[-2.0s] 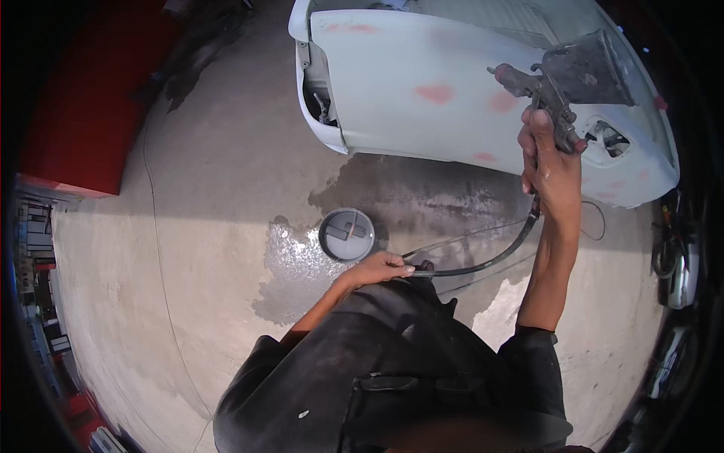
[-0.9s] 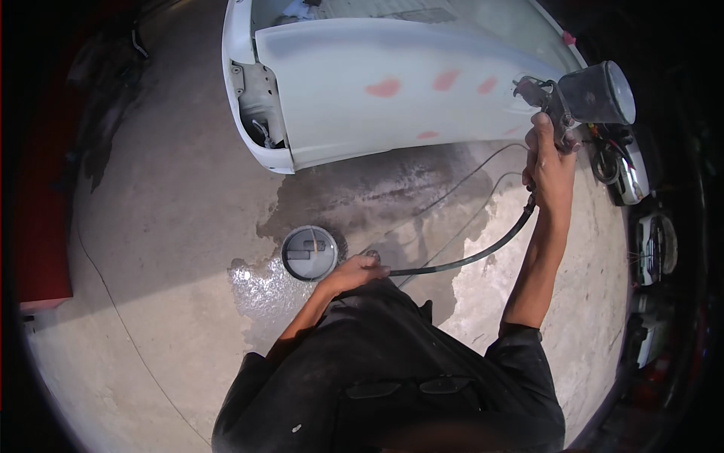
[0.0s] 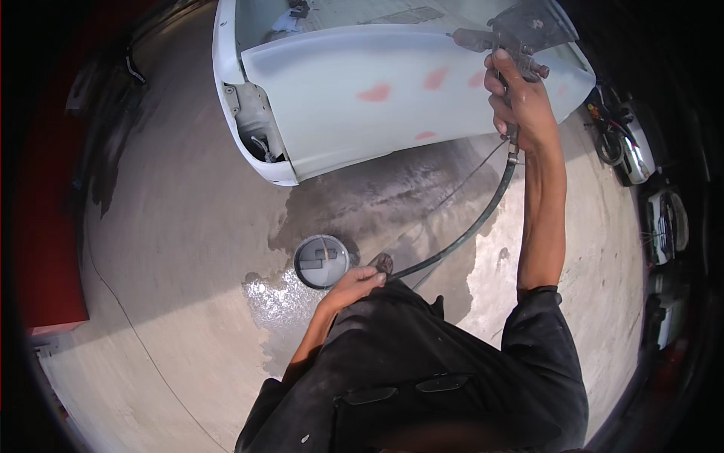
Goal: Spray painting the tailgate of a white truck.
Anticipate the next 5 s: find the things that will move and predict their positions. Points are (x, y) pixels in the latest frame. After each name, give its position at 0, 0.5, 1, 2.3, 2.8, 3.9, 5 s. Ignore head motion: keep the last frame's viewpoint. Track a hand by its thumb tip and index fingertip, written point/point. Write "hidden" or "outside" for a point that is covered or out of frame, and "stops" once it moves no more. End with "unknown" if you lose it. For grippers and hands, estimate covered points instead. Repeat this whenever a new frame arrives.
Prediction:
metal spray gun with paint cup: (515, 43) (567, 85) (450, 133) (484, 201) (446, 191) (461, 193) (513, 183)
dark green air hose: (467, 234) (481, 239) (420, 255) (401, 279) (390, 274) (392, 281) (428, 268)
left hand: (384, 273)/(382, 286) (389, 269)/(386, 282) (362, 282)/(358, 294) (344, 282)/(345, 291) (344, 279)/(342, 292) (343, 285)/(341, 293) (363, 270)/(359, 284)
right hand: (495, 50)/(486, 70) (555, 83)/(539, 92) (436, 159)/(418, 155) (460, 211)/(452, 219) (426, 209)/(426, 207) (436, 210)/(431, 210) (494, 192)/(483, 200)

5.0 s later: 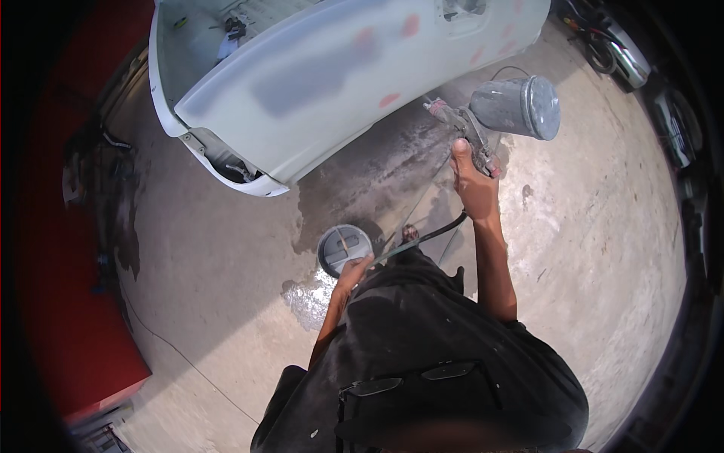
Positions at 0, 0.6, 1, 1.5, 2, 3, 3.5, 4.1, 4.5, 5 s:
metal spray gun with paint cup: (478, 122) (516, 92) (498, 94) (510, 103) (477, 111) (472, 113) (521, 83) (510, 81) (530, 90) (495, 107)
dark green air hose: (427, 237) (449, 212) (443, 215) (451, 216) (441, 220) (441, 220) (460, 199) (458, 198) (465, 198) (438, 213)
left hand: (372, 254)/(373, 268) (383, 241)/(385, 255) (382, 242)/(384, 257) (384, 240)/(387, 252) (384, 242)/(384, 256) (385, 241)/(383, 256) (391, 229)/(393, 244) (389, 230)/(390, 248) (389, 231)/(391, 249) (380, 243)/(382, 258)
right hand: (458, 139)/(452, 151) (496, 101)/(491, 120) (480, 111)/(479, 127) (491, 115)/(492, 132) (461, 127)/(466, 141) (461, 133)/(456, 134) (506, 90)/(505, 110) (492, 94)/(491, 113) (513, 92)/(507, 112) (474, 119)/(470, 133)

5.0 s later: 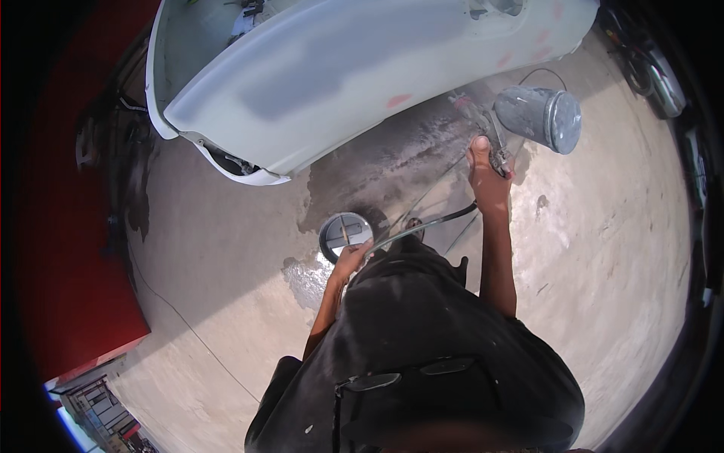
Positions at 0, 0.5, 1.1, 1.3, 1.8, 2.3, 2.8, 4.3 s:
metal spray gun with paint cup: (500, 125) (469, 144) (476, 168) (454, 178) (482, 173) (468, 171) (455, 174) (492, 168)
dark green air hose: (428, 224) (420, 239) (417, 253) (407, 255) (415, 243) (420, 241) (418, 229) (434, 234)
left hand: (371, 240)/(372, 255) (372, 249)/(375, 261) (367, 254)/(363, 264) (364, 257)/(363, 265) (361, 250)/(360, 258) (369, 250)/(366, 254) (383, 242)/(375, 248) (383, 232)/(376, 241)
right hand: (473, 136)/(469, 149) (437, 173)/(441, 179) (455, 182)/(455, 189) (432, 196)/(434, 194) (462, 183)/(460, 187) (445, 183)/(447, 182) (439, 188)/(444, 184) (469, 177)/(472, 190)

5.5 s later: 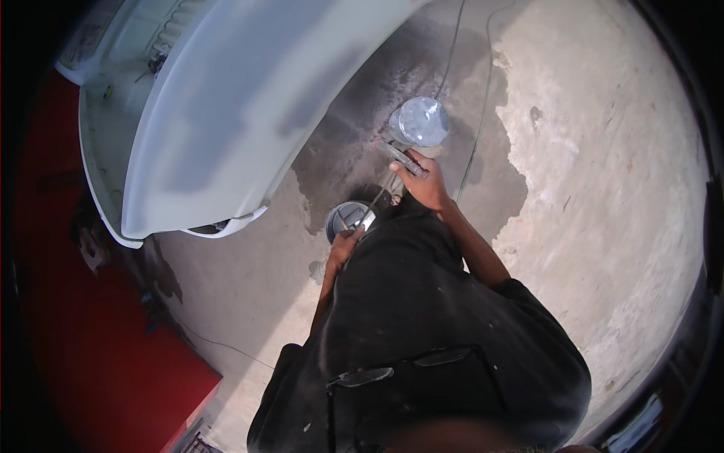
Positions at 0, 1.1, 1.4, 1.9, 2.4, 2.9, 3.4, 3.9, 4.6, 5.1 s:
metal spray gun with paint cup: (405, 139) (520, 45) (512, 40) (517, 37) (502, 46) (515, 33) (527, 27) (499, 46) (492, 41) (512, 39)
dark green air hose: (379, 197) (489, 136) (484, 134) (492, 129) (490, 131) (493, 127) (497, 123) (487, 135) (482, 136) (481, 131)
left hand: (361, 228)/(362, 238) (434, 155)/(428, 170) (433, 158)/(429, 174) (439, 152)/(433, 169) (441, 151)/(436, 167) (442, 149)/(435, 164) (443, 147)/(436, 164) (440, 152)/(434, 169) (433, 154)/(428, 172) (431, 151)/(427, 170)
right hand: (394, 163)/(400, 156) (507, 56)/(504, 64) (503, 51)/(500, 57) (507, 50)/(502, 53) (497, 64)/(497, 67) (511, 46)/(509, 54) (514, 41)/(514, 50) (493, 65)/(494, 69) (492, 58)/(487, 60) (503, 51)/(501, 56)

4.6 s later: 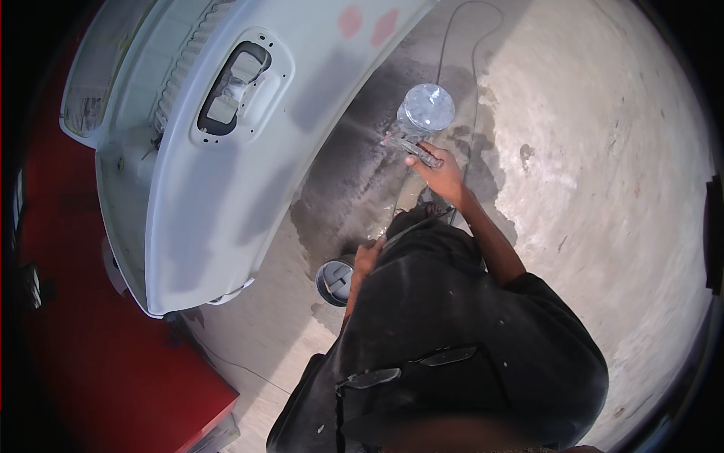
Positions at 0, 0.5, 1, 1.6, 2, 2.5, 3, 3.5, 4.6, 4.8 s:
metal spray gun with paint cup: (413, 129) (437, 120) (433, 114) (421, 128) (473, 104) (484, 62) (482, 50) (488, 44) (486, 54) (462, 67)
dark green air hose: (416, 225) (415, 222) (419, 218) (415, 221) (427, 205) (453, 166) (468, 144) (468, 146) (463, 149) (461, 158)
left hand: (381, 236)/(380, 250) (378, 234)/(379, 248) (382, 232)/(384, 244) (382, 231)/(380, 242) (381, 214)/(379, 223) (403, 189)/(398, 202) (426, 171)/(426, 186) (422, 178)/(421, 190) (419, 179)/(421, 195) (418, 183)/(419, 197)
right hand: (407, 157)/(411, 152) (421, 143)/(427, 143) (416, 140)/(420, 137) (406, 159)/(411, 155) (452, 125)/(451, 126) (469, 77)/(469, 86) (471, 68)/(474, 73) (477, 61)/(481, 70) (476, 63)/(476, 68) (457, 81)/(456, 82)

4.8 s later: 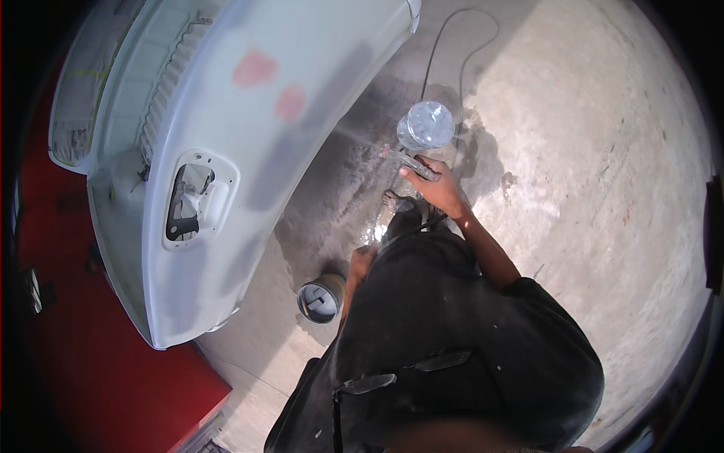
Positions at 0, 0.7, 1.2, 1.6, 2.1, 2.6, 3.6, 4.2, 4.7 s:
metal spray gun with paint cup: (415, 145) (447, 119) (421, 132) (443, 118) (419, 135) (415, 140) (395, 161) (420, 134) (419, 130)
right hand: (404, 167)/(407, 161) (429, 141)/(431, 136) (406, 160)/(407, 151) (428, 139)/(432, 139) (408, 168)/(408, 155) (402, 169)/(407, 160) (385, 194)/(392, 180) (405, 160)/(408, 150) (400, 165)/(401, 152)

